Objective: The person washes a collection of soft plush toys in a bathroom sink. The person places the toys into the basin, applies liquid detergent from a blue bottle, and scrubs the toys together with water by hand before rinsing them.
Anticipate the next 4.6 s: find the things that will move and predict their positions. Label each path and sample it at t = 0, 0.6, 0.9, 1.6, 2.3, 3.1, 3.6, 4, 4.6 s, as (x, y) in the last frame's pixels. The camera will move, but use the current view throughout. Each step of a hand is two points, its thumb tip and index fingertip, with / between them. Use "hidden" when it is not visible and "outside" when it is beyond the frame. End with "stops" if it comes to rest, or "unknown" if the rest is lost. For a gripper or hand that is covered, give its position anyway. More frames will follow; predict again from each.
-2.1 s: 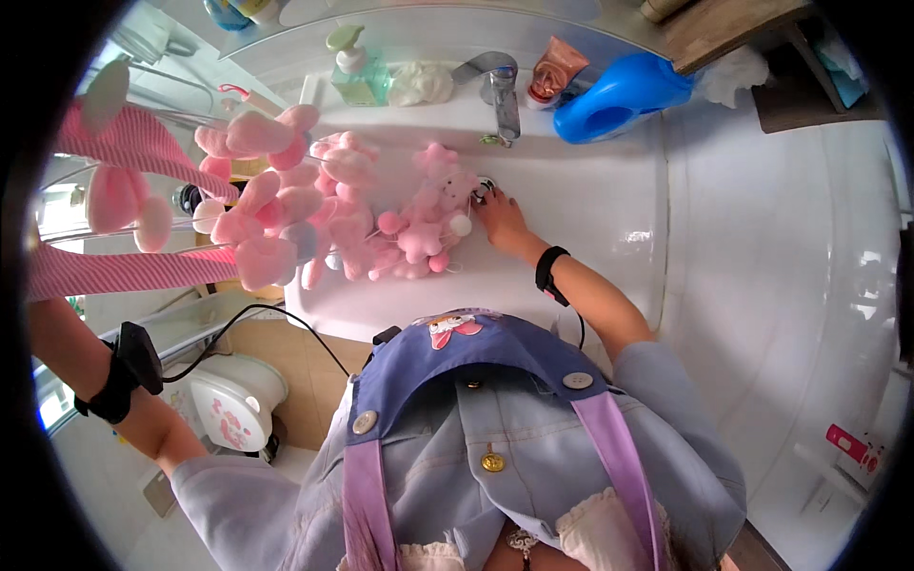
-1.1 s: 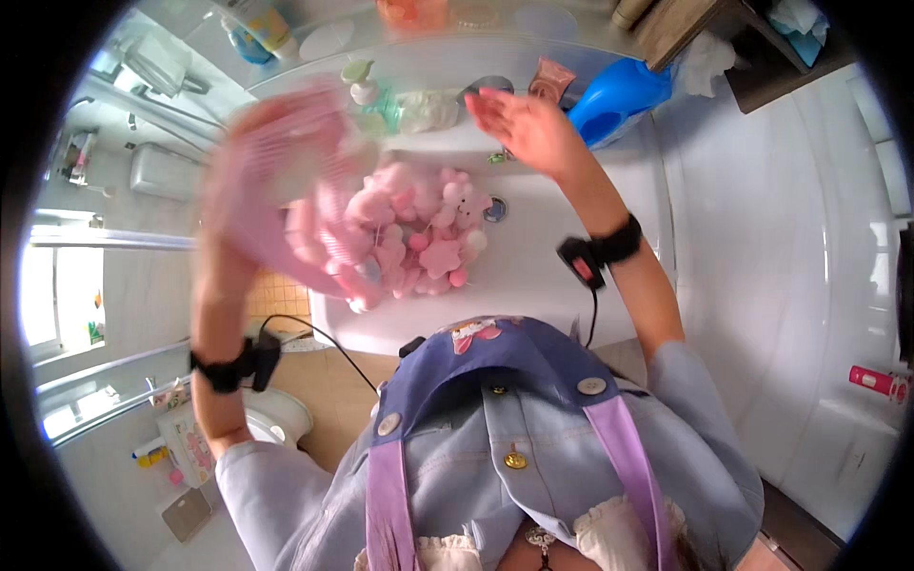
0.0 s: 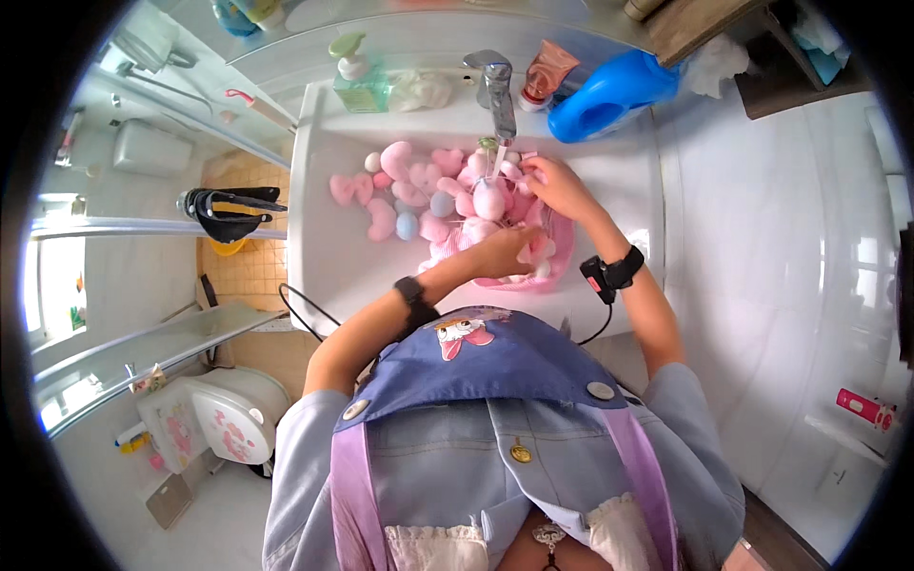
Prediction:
pink plush toy mobile with striped band: (464, 207) (481, 224) (477, 215) (476, 203) (482, 211) (474, 219) (477, 216) (457, 203) (457, 203)
left hand: (519, 263)/(527, 215) (466, 199)/(464, 169) (422, 230)/(435, 190) (454, 240)/(463, 197) (474, 209)/(471, 176) (443, 193)/(453, 161) (478, 177)/(475, 158) (403, 130)/(402, 124) (381, 123)/(385, 129)
right hand: (522, 180)/(522, 151) (492, 171)/(487, 152) (525, 248)/(509, 205) (496, 237)/(478, 195) (501, 211)/(493, 179) (530, 200)/(527, 160) (533, 194)/(538, 182) (496, 155)/(499, 153) (528, 194)/(532, 187)

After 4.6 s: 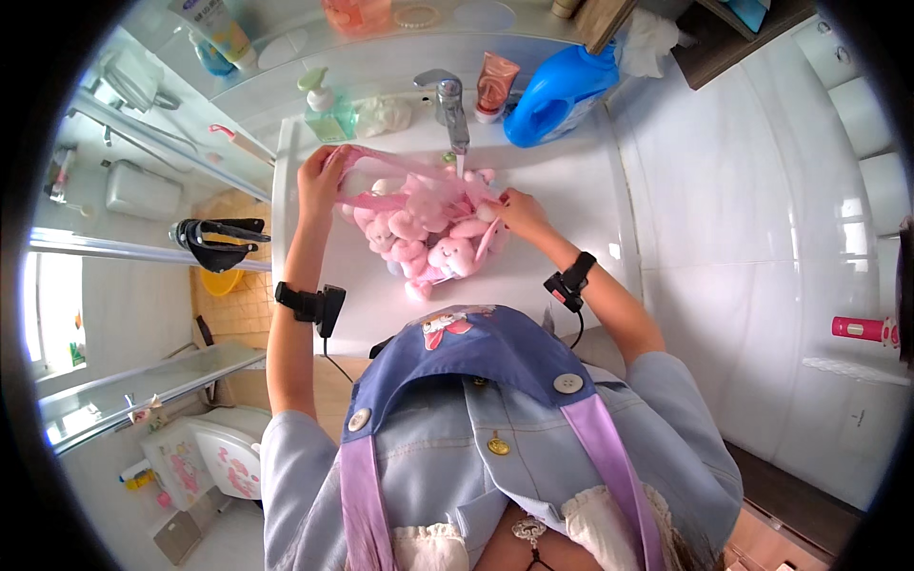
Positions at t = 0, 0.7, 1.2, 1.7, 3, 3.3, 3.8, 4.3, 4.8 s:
pink plush toy mobile with striped band: (426, 217) (431, 189) (424, 189) (423, 191) (434, 217) (415, 213) (410, 217) (412, 215) (425, 215)
left hand: (347, 148)/(352, 153) outside unknown
right hand: (494, 203)/(498, 196) (621, 52)/(602, 43) outside (530, 59)/(514, 55) (481, 180)/(473, 170) (470, 199)/(466, 192) (468, 178)/(464, 167) (474, 161)/(473, 158) (550, 146)/(546, 143)

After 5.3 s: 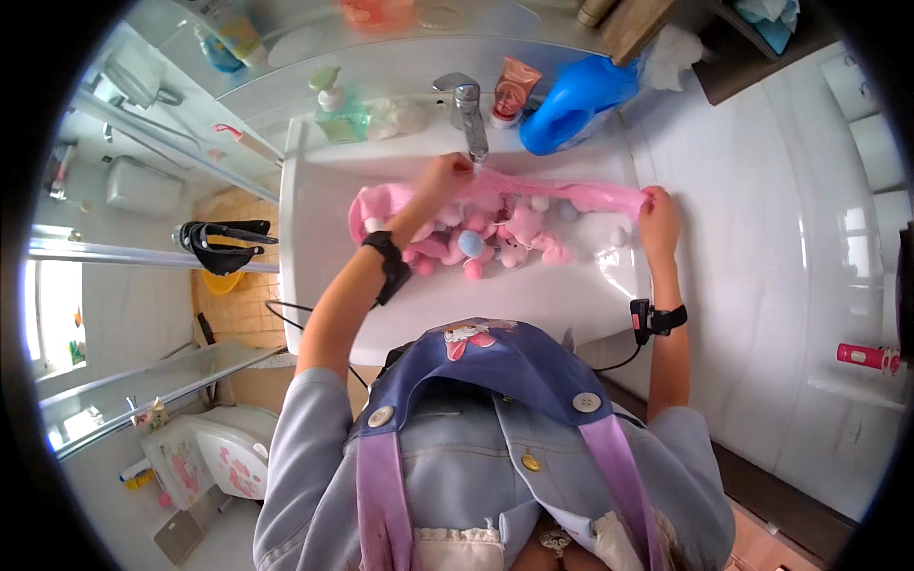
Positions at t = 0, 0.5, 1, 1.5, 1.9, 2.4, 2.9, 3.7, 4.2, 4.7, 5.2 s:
pink plush toy mobile with striped band: (471, 226) (467, 223) (470, 222) (476, 219) (478, 222) (472, 216) (472, 216) (443, 234) (427, 228) (414, 232) (401, 238)
blue detergent bottle: (577, 104) (577, 104) (577, 104) (577, 104) (577, 104) (577, 104) (589, 95) (605, 239) (546, 249) (527, 242) (527, 249)
left hand: (463, 171)/(459, 165) (487, 186)/(486, 175) (434, 187)/(439, 179) (473, 176)/(476, 170) (465, 168)/(468, 163) (453, 191)/(464, 176) (418, 187)/(432, 173) (433, 222)/(443, 217) (459, 226)/(460, 220) (468, 244)/(479, 238) (455, 216)/(479, 210)
right hand: (648, 189)/(650, 182) (502, 186)/(501, 170) (551, 150)/(552, 153) (588, 195)/(592, 198) (591, 232)/(593, 231) (557, 202)/(562, 174) (560, 106)/(562, 109) (626, 242)/(641, 236) (559, 266)/(589, 247) (534, 259)/(562, 235) (526, 257)/(561, 237)

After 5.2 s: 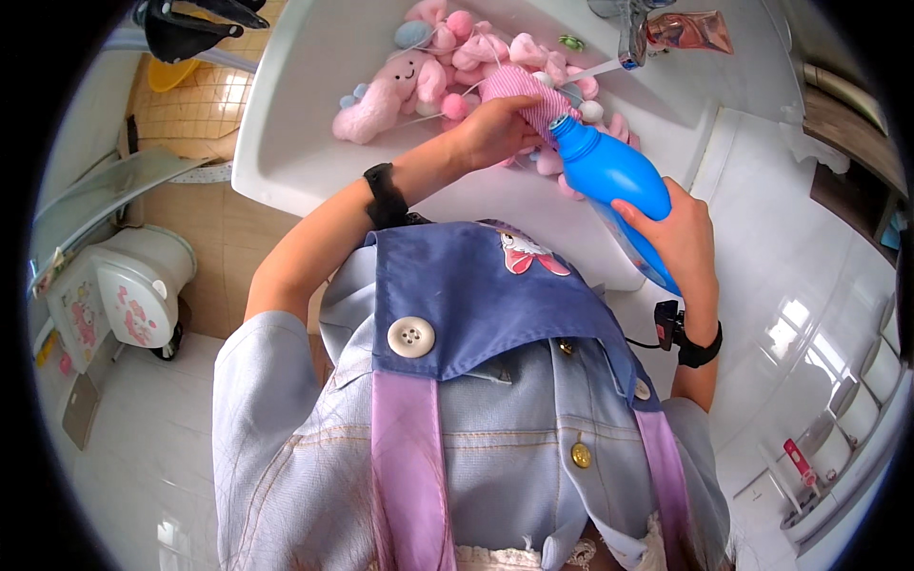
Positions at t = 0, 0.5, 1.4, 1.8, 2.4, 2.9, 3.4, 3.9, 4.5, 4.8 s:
pink plush toy mobile with striped band: (471, 86) (468, 87) (470, 80) (470, 80) (483, 79) (501, 76) (524, 76) stops
blue detergent bottle: (618, 190) (621, 187) (641, 198) (643, 199) (616, 182) (612, 186) (616, 193) (615, 199) (644, 210) (660, 206)
left hand: (540, 96)/(565, 104) (545, 92)/(570, 107) (534, 84)/(554, 101) (540, 90)/(561, 109) (525, 82)/(559, 86) (515, 79)/(554, 86) (516, 72)/(563, 75) (528, 69)/(560, 72) (525, 81)/(574, 99) (528, 80)/(579, 100)
right hand: (619, 200)/(651, 198) (613, 194)/(649, 189) (558, 155)/(601, 157) (551, 161)/(593, 155) (599, 180)/(636, 181) (614, 199)/(639, 202) (624, 218)/(640, 209) (621, 221)/(640, 220) (634, 223)/(669, 226) (645, 223)/(684, 216)

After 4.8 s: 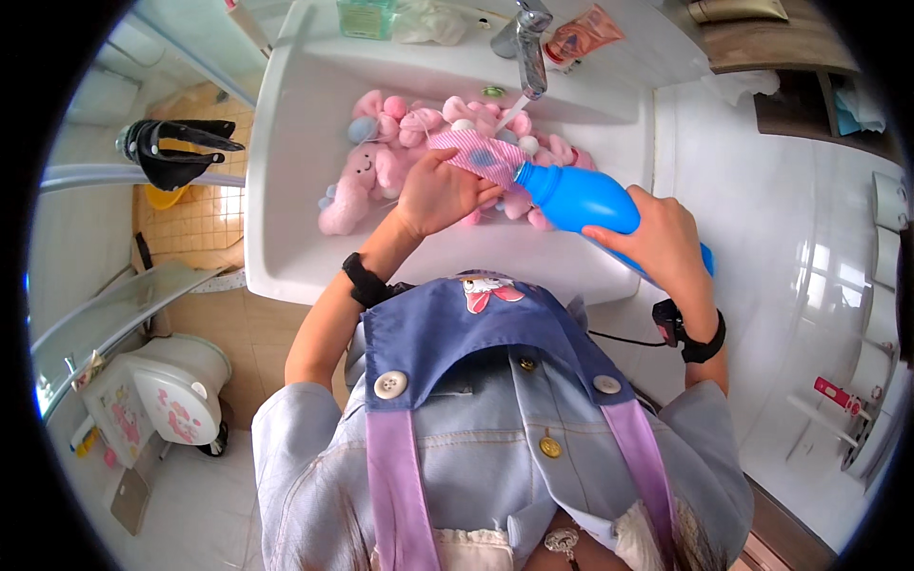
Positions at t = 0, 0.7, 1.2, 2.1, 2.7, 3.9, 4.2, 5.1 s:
pink plush toy mobile with striped band: (443, 150) (430, 149) (424, 149) (430, 157) (438, 151) (491, 157) (500, 156) (498, 163)
blue detergent bottle: (600, 210) (626, 200) (617, 187) (577, 194) (584, 206) (643, 137) (657, 122) (648, 82)
left hand: (457, 144)/(505, 144) (469, 145)/(512, 135) (458, 145)/(502, 138) (457, 116)/(500, 120) (452, 111)/(494, 101) (425, 116)/(458, 113) (428, 123)/(451, 121) (489, 150)/(492, 132)
right hand: (591, 231)/(630, 209) (551, 209)/(565, 188) (542, 206)/(562, 179) (569, 211)/(609, 198) (601, 231)/(617, 220) (678, 160)/(664, 168) (707, 160)/(679, 159) (670, 137)/(668, 132)

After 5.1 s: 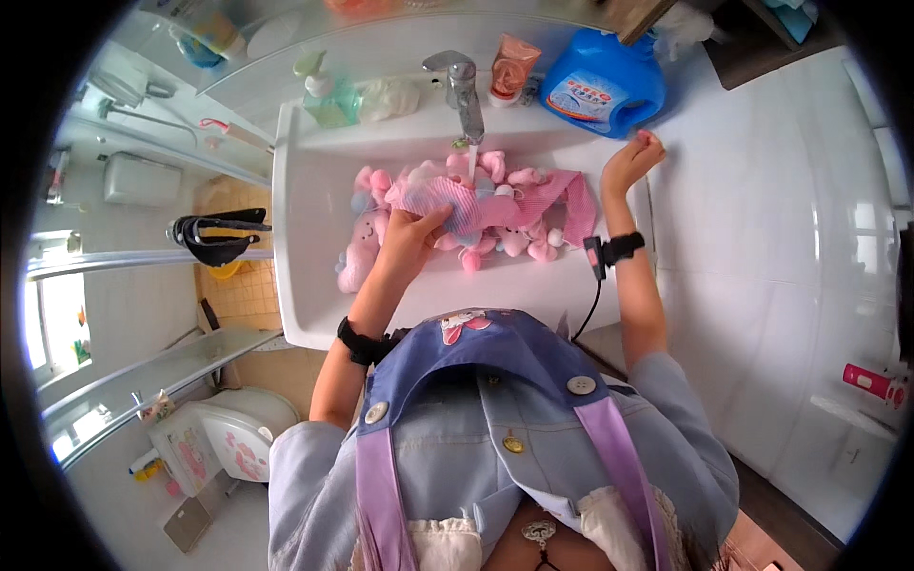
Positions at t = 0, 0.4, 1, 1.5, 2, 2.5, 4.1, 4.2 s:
pink plush toy mobile with striped band: (460, 211) (458, 215) (468, 222) (447, 224) (444, 213) (435, 206) (455, 209) (454, 208)
left hand: (446, 202)/(450, 185) (426, 175)/(454, 166) (416, 152)/(431, 139) (442, 161)/(475, 150) (488, 165)/(523, 168) (477, 190)/(490, 187) (397, 169)/(408, 168) (393, 172)/(404, 167)
right hand: (645, 135)/(644, 130) (483, 228)/(477, 204) (576, 194)/(591, 163) (445, 174)/(464, 181) (492, 183)/(492, 173) (535, 105)/(524, 133) (567, 222)/(568, 211) (568, 216)/(569, 205)

